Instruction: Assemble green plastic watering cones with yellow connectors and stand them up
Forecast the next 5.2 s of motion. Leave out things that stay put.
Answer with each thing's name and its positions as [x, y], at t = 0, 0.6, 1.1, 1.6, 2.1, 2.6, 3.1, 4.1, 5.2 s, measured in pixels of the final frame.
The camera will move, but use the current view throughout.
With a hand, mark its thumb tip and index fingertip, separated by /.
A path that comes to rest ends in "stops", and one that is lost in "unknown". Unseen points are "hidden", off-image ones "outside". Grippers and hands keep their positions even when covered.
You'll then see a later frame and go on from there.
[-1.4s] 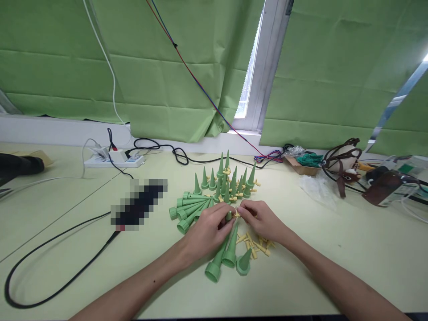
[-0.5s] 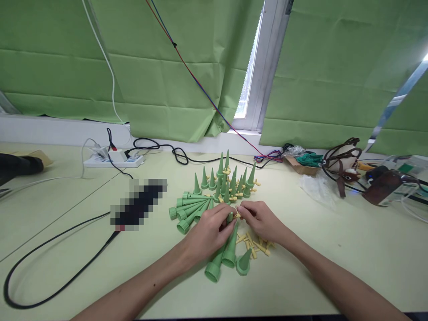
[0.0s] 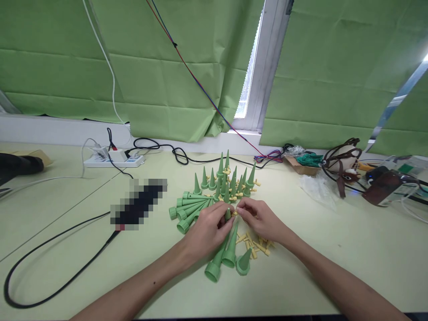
green plastic watering cone: [227, 215] [228, 216] [229, 217] [231, 220] [230, 222] [228, 216] [232, 217] [238, 202] [236, 202]
green plastic watering cone: [216, 263] [216, 263] [216, 263] [216, 263] [216, 263] [216, 263] [216, 263] [216, 263] [221, 254]
green plastic watering cone: [230, 249] [230, 249] [230, 249] [230, 249] [230, 249] [230, 249] [230, 249] [230, 249] [232, 235]
yellow cross-shaped connector: [235, 213] [235, 213] [235, 215] [238, 218] [238, 219] [238, 213] [240, 208] [244, 200] [243, 203]
pile of yellow connectors: [255, 243] [255, 243] [255, 243] [255, 243] [255, 243] [255, 243] [255, 243] [255, 243] [265, 219]
left hand: [232, 217]/[235, 218] [232, 218]/[238, 217] [233, 219]/[237, 220] [232, 222]/[239, 223] [231, 223]/[237, 226] [231, 219]/[235, 217] [230, 224]/[238, 211] [206, 185]/[202, 192] [224, 257]/[228, 256]
right hand: [237, 208]/[239, 217] [237, 208]/[244, 220] [237, 209]/[247, 221] [236, 209]/[252, 221] [236, 209]/[252, 220] [239, 204]/[254, 217] [233, 221]/[231, 217] [243, 197]/[244, 204] [236, 249]/[234, 256]

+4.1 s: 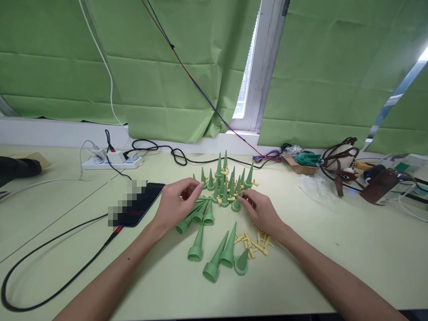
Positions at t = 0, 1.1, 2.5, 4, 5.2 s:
green plastic watering cone: [242, 262] [239, 265] [231, 233] [223, 212] [218, 205]
green plastic watering cone: [214, 263] [219, 254] [199, 263] [193, 265] [193, 265]
green plastic watering cone: [229, 250] [230, 235] [217, 235] [213, 237] [213, 237]
pile of yellow connectors: [254, 243] [262, 219] [248, 247] [242, 232] [233, 242]
left hand: [203, 186]/[200, 193] [222, 257]/[226, 257] [234, 237]/[233, 239] [224, 216]/[223, 222] [221, 209]/[215, 218]
right hand: [241, 197]/[242, 204] [233, 249]/[232, 257] [235, 229]/[233, 223] [239, 235]/[247, 209] [233, 230]/[233, 236]

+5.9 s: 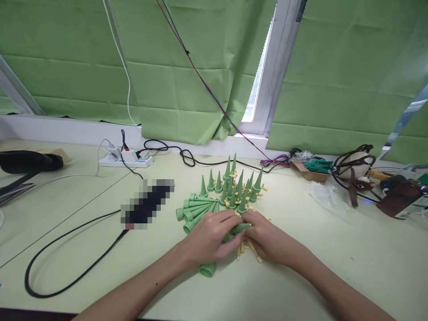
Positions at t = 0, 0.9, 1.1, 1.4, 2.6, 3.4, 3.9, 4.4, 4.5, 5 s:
green plastic watering cone: [237, 230] [238, 231] [238, 232] [240, 235] [228, 202] [229, 203] [230, 206] [231, 209] stops
left hand: [240, 230]/[241, 230] [241, 232]/[243, 232] [242, 232]/[245, 230] [246, 235]/[248, 232] [236, 202]/[235, 206] [237, 207]/[238, 203] [238, 209]/[239, 206] [239, 212]/[240, 210] stops
right hand: [247, 234]/[245, 245] [245, 231]/[249, 244] [247, 227]/[245, 236] [248, 220]/[245, 225] [250, 214]/[246, 215] [253, 212]/[246, 213] [251, 213]/[244, 213] stops

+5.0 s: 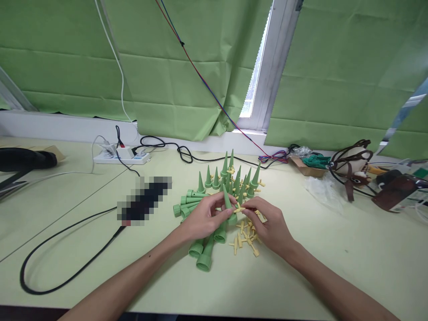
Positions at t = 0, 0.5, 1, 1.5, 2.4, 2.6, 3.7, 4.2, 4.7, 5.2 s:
green plastic watering cone: [229, 206] [229, 207] [231, 209] [227, 204] [232, 208] [234, 213] [241, 218] [242, 222] [243, 212] [244, 219]
yellow cross-shaped connector: [239, 209] [239, 210] [240, 216] [238, 209] [239, 214] [240, 214] [247, 214] stops
left hand: [236, 208]/[237, 207] [238, 209]/[236, 208] [238, 213]/[238, 213] [236, 206]/[235, 205] [237, 214]/[239, 213] [236, 218]/[239, 216] [238, 211]/[225, 224] [244, 226]/[236, 215] [240, 219]/[237, 214] [236, 205]/[227, 232]
right hand: [246, 210]/[242, 211] [245, 209]/[244, 216] [245, 208]/[252, 224] [243, 213]/[235, 207] [242, 214]/[243, 225] [244, 211]/[254, 226] [251, 207]/[249, 216] [252, 207]/[258, 225] [252, 206]/[258, 224] [253, 209]/[250, 219]

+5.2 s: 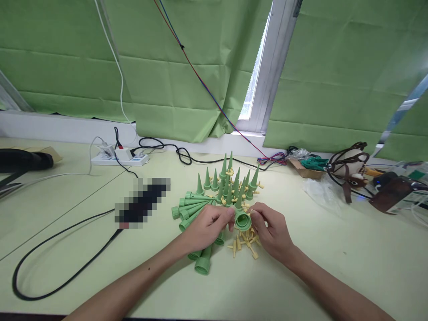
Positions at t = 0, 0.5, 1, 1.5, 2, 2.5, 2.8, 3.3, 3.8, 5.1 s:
green plastic watering cone: [243, 221] [238, 219] [237, 220] [243, 211] [239, 223] [240, 218] [240, 221] [241, 219] [237, 216] [241, 224]
left hand: [235, 207]/[226, 234] [238, 215]/[232, 228] [240, 226]/[232, 227] [234, 212]/[228, 225] [238, 215]/[225, 229] [240, 227]/[236, 226] [233, 221]/[240, 221] [233, 208]/[225, 226] [236, 214]/[229, 227] [240, 215]/[228, 231]
right hand: [252, 211]/[249, 222] [249, 212]/[254, 227] [245, 213]/[257, 229] [251, 206]/[255, 222] [248, 211]/[250, 226] [248, 212]/[257, 230] [248, 212]/[257, 230] [250, 211]/[254, 227] stops

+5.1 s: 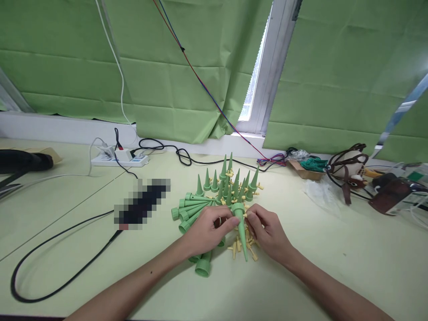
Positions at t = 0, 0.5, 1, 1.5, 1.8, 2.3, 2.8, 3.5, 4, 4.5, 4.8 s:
green plastic watering cone: [241, 225] [238, 225] [240, 223] [244, 221] [240, 221] [238, 222] [240, 224] [243, 214] [238, 225] stops
left hand: [240, 217]/[228, 233] [243, 225]/[230, 228] [241, 233]/[224, 233] [235, 225]/[232, 230] [234, 211]/[224, 231] [240, 220]/[230, 232] [239, 232]/[239, 230] [235, 206]/[232, 219] [238, 215]/[226, 227] [244, 230]/[228, 232] [241, 230]/[242, 227]
right hand: [248, 212]/[251, 227] [247, 214]/[251, 230] [248, 214]/[257, 238] [250, 211]/[256, 231] [249, 213]/[253, 229] [247, 218]/[254, 234] [244, 212]/[254, 234] [251, 207]/[254, 224] [246, 215]/[253, 231] [246, 211]/[254, 235] [245, 212]/[257, 235]

